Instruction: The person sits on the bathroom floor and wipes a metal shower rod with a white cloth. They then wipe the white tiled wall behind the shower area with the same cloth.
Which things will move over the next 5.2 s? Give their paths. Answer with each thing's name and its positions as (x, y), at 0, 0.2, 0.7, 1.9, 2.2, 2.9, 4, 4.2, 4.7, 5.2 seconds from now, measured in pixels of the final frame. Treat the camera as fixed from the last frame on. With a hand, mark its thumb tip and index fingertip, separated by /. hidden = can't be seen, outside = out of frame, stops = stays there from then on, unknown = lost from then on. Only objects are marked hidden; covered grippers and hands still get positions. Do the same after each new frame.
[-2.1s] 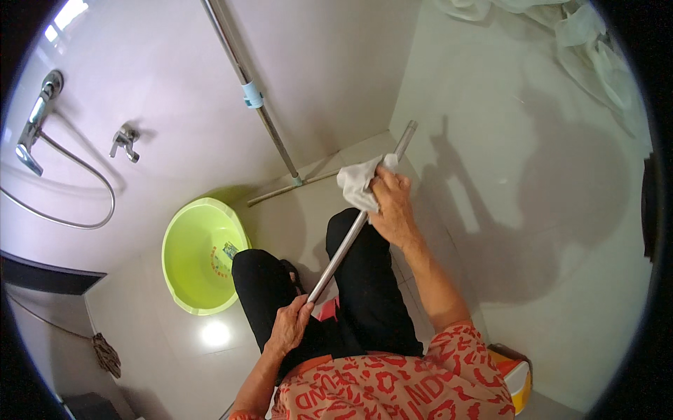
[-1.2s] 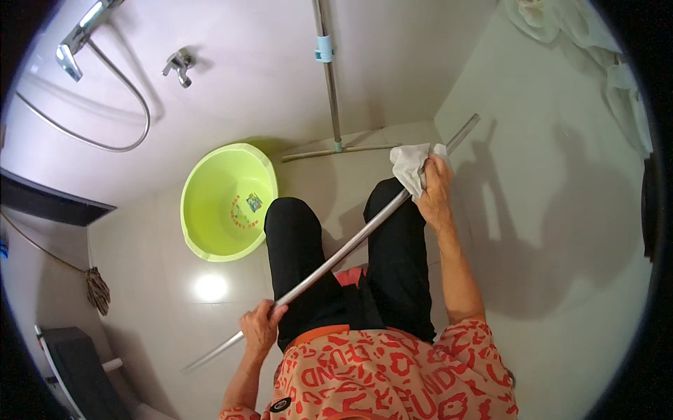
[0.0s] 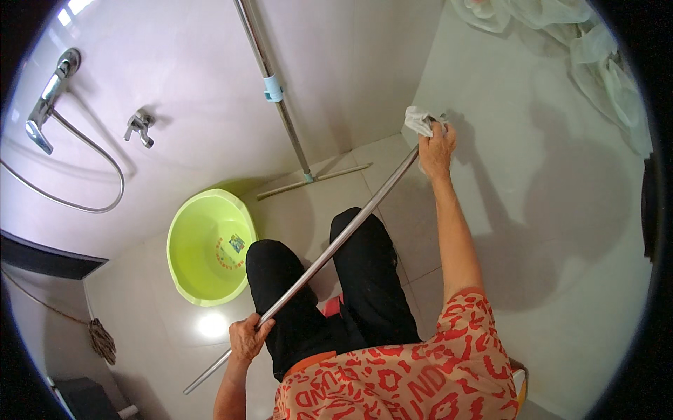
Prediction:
metal shower rod: (324, 258) (323, 257) (323, 260) (315, 258) (323, 243) (317, 244) (316, 250) (313, 258) (301, 281) (236, 303)
white cloth: (421, 122) (415, 134) (376, 179) (353, 181) (352, 174) (369, 145) (375, 143) (364, 160) (296, 278) (259, 280)
left hand: (274, 321)/(258, 329) (273, 318)/(257, 327) (274, 319)/(259, 328) (267, 323)/(259, 327) (272, 321)/(263, 322) (268, 315)/(261, 321) (271, 314)/(263, 317) (268, 318)/(260, 320) (270, 318)/(258, 319) (242, 311)/(224, 313)
right hand: (420, 134)/(428, 125) (412, 143)/(417, 136) (379, 192)/(387, 177) (356, 195)/(362, 181) (357, 190)/(362, 171) (367, 157)/(372, 144) (372, 159)/(380, 145) (368, 172)/(378, 163) (307, 270)/(306, 265) (269, 269)/(270, 268)

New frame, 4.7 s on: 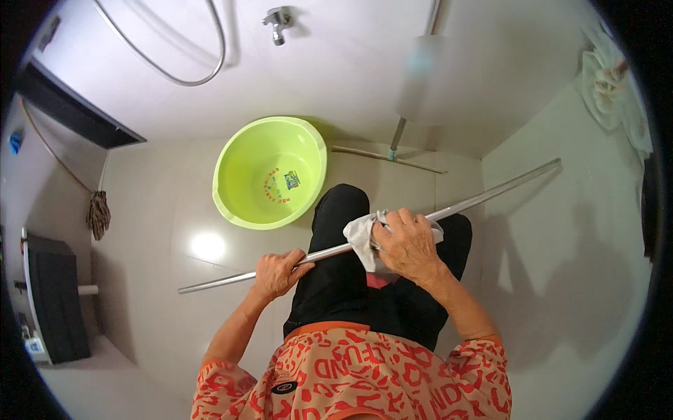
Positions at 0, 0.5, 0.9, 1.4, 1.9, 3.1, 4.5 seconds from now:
metal shower rod: (368, 243) (297, 235) (301, 228) (316, 242) (287, 254) (268, 251) (259, 266)
white cloth: (369, 237) (334, 223) (327, 217) (346, 228) (270, 261) (233, 256) (219, 267)
left hand: (313, 265)/(299, 261) (300, 245)/(278, 239) (258, 247)/(237, 224) (202, 297)/(177, 301) (203, 292)/(174, 297) (169, 270)/(140, 268) (160, 278)/(163, 269)
right hand: (383, 235)/(385, 230) (351, 217)/(354, 216) (344, 207)/(345, 208) (359, 220)/(361, 220) (275, 269)/(281, 253) (234, 261)/(243, 249) (233, 269)/(225, 261)

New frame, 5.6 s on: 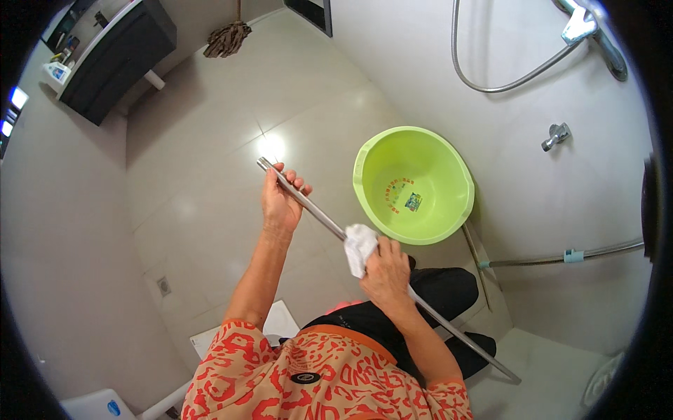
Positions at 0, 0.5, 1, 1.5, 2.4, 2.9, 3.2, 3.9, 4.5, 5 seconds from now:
metal shower rod: (391, 275) (385, 269) (388, 262) (393, 261) (388, 255) (382, 251) (373, 258) (365, 258) (363, 264) (357, 267)
white cloth: (360, 248) (353, 227) (350, 213) (301, 206) (363, 203) (353, 184) (313, 157) (329, 189) (335, 204) (280, 161)
left hand: (271, 169)/(284, 166) (347, 215)/(323, 190) (346, 215)/(346, 214) (277, 201)/(296, 187) (358, 194)/(335, 185) (334, 170)/(324, 165) (298, 145)/(293, 143) (359, 196)/(344, 165) (328, 213)/(313, 181) (274, 159)/(235, 154)
right hand: (364, 263)/(371, 246) (379, 278)/(396, 240) (390, 276)/(397, 257) (394, 274)/(400, 257) (396, 275)/(401, 260) (392, 277)/(397, 260) (387, 282)/(391, 266) (377, 281)/(382, 266) (376, 284)/(380, 270) (375, 288)/(378, 274)

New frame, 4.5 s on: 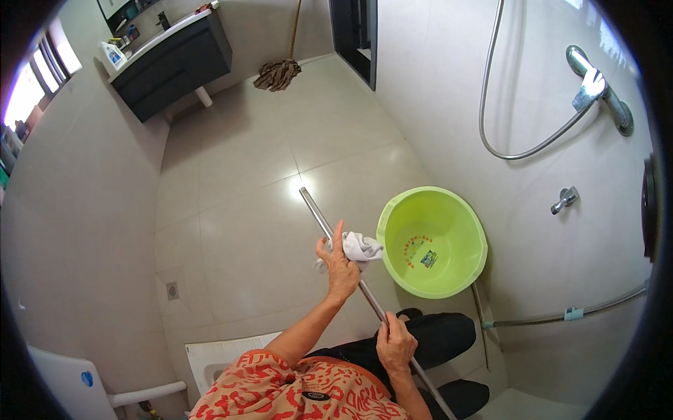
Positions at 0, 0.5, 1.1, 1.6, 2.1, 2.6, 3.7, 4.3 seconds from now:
metal shower rod: (374, 304) (369, 307) (374, 303) (379, 299) (369, 300) (363, 300) (372, 298) (354, 280)
white cloth: (359, 248) (315, 201) (368, 267) (386, 285) (350, 236) (318, 207) (375, 293) (346, 250)
left hand: (351, 255)/(343, 224) (310, 199)/(276, 186) (368, 275)/(356, 239) (392, 290)/(377, 286) (341, 229)/(319, 224) (300, 193)/(290, 184) (362, 277)/(355, 261) (328, 232)/(330, 231)
right hand: (383, 324)/(389, 313) (382, 329)/(387, 316) (382, 322)/(387, 310) (384, 321)/(390, 312) (383, 324)/(388, 312) (378, 329)/(384, 314) (374, 318)/(380, 313) (402, 357)/(427, 339)

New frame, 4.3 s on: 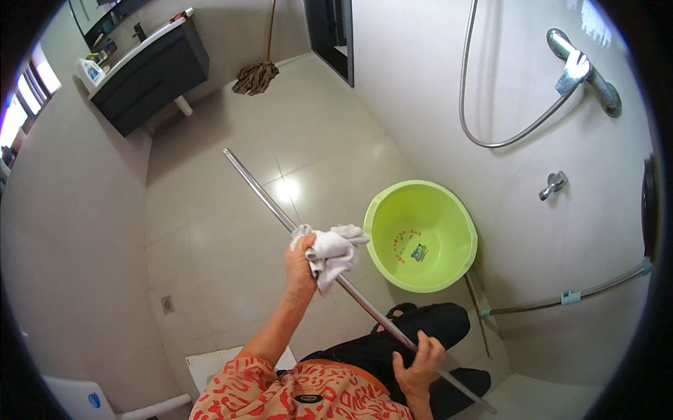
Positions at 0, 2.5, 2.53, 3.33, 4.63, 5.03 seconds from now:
metal shower rod: (342, 281) (589, 351) (590, 353) hidden hidden hidden
white cloth: (331, 252) (471, 368) (470, 369) (453, 358) (484, 373) (479, 370)
left hand: (311, 236)/(314, 234) (469, 376)/(477, 367) (466, 378)/(475, 368) (477, 350)/(473, 342) (495, 367)/(493, 361) (491, 362)/(492, 355)

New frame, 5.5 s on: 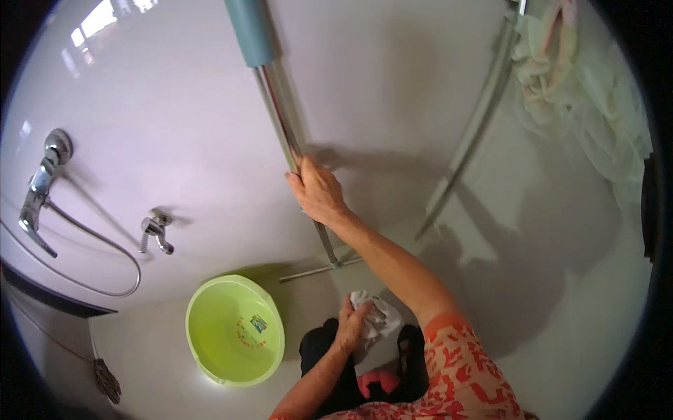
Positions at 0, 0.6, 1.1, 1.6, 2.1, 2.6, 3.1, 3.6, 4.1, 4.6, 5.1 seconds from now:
white cloth: (375, 317) (377, 318) (376, 322) (375, 309) (411, 323) (493, 339) hidden hidden hidden hidden hidden
floor squeegee with blue grip: (309, 199) (393, 188) (427, 168) (439, 160) stops
left hand: (369, 302)/(365, 294) (368, 303)/(366, 295) (367, 305)/(366, 299) (353, 301)/(359, 287) (408, 322)/(402, 298) (450, 331)/(448, 333) (518, 327)/(517, 320) (592, 304)/(595, 300) (613, 266)/(633, 237) (608, 274)/(622, 235) (613, 266)/(632, 230)
right hand: (287, 176)/(298, 166) (391, 154)/(399, 155) (433, 133)/(439, 135) (412, 199)/(419, 179) (422, 309)/(422, 298) (535, 326)/(529, 322) unknown

